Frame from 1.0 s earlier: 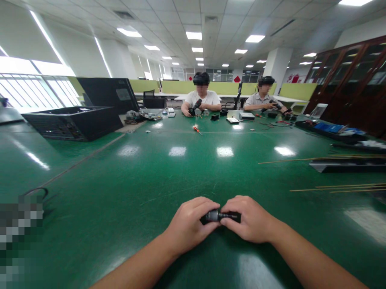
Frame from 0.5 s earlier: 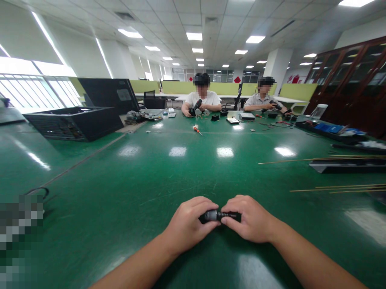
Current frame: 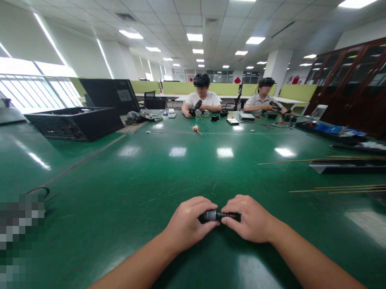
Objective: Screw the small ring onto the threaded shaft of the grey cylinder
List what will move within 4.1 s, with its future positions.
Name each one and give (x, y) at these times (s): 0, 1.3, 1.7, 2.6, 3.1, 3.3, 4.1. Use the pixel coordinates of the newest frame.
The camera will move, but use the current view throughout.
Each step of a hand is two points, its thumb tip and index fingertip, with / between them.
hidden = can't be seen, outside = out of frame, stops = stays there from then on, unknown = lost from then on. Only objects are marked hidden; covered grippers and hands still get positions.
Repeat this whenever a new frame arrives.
grey cylinder with threaded shaft: (213, 215) (212, 214) (211, 212) (210, 209) stops
small ring: (222, 215) (224, 213) (224, 212) (226, 209) (227, 209) stops
left hand: (216, 223)/(219, 211) (214, 220)/(217, 208) (214, 218)/(216, 207) (212, 215)/(213, 205) stops
right hand: (224, 222)/(222, 222) (225, 218)/(224, 218) (226, 217)/(225, 217) (227, 214)/(226, 216) stops

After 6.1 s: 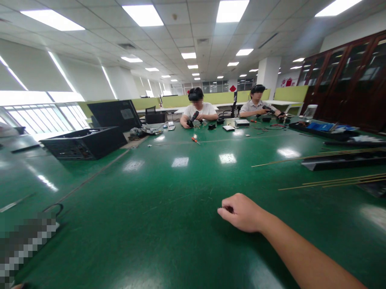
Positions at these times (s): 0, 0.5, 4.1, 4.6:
right hand: (219, 211)/(230, 219) (215, 264)/(202, 257) (223, 242)/(217, 227) (223, 242)/(217, 227)

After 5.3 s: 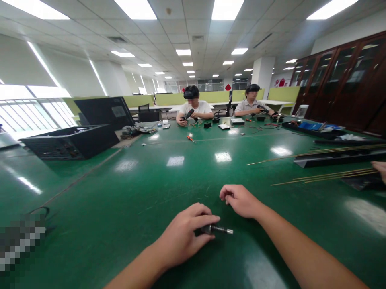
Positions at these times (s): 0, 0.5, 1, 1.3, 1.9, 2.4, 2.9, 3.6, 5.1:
grey cylinder with threaded shaft: (209, 229) (202, 215) (204, 220) (204, 219) (204, 219) (203, 218) (202, 217) (201, 216) (200, 213)
left hand: (209, 234)/(219, 221) (204, 221)/(204, 210) (207, 224)/(207, 216) (206, 224)/(207, 215) (205, 223)/(207, 213) (204, 223)/(206, 213) (204, 222)/(205, 211) (202, 221)/(203, 210) (199, 217)/(201, 208)
right hand: (226, 198)/(220, 200) (217, 224)/(213, 212) (210, 224)/(210, 222) (211, 223)/(210, 223) (211, 222)/(210, 223) (211, 223)/(210, 222) (212, 220)/(210, 220) (212, 219)/(211, 217) (214, 216)/(212, 215)

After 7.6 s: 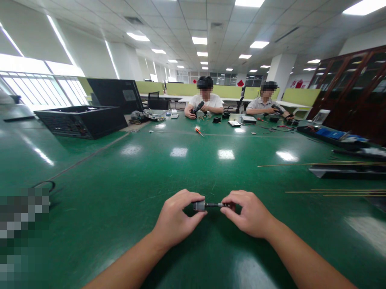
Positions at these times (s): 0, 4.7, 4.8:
grey cylinder with threaded shaft: hidden (148, 201) (187, 192)
left hand: (203, 211)/(205, 201) (150, 208)/(148, 188) (191, 201)/(191, 183)
right hand: (223, 211)/(222, 211) (213, 228)/(210, 222) (218, 214)/(212, 210)

